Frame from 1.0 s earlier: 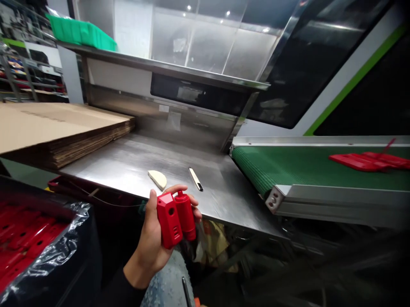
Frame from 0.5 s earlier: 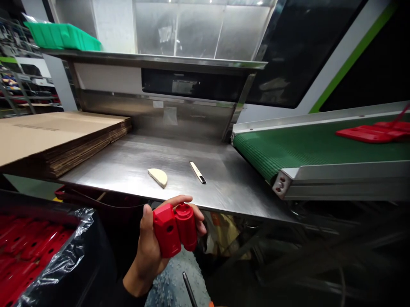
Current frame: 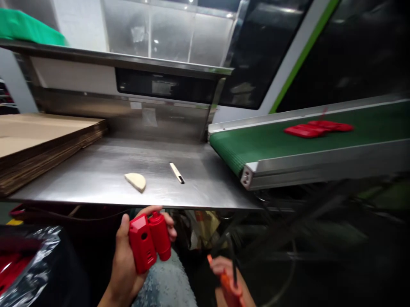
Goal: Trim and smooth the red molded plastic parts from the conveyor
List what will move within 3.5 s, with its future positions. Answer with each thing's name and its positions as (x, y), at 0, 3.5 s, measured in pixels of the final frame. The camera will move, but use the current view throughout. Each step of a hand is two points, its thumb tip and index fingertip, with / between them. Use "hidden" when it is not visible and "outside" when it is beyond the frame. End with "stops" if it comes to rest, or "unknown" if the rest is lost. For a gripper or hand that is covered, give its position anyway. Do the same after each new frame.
red molded plastic part: (149, 240) (133, 260)
left hand: (130, 213)/(162, 209) (121, 243)/(149, 233)

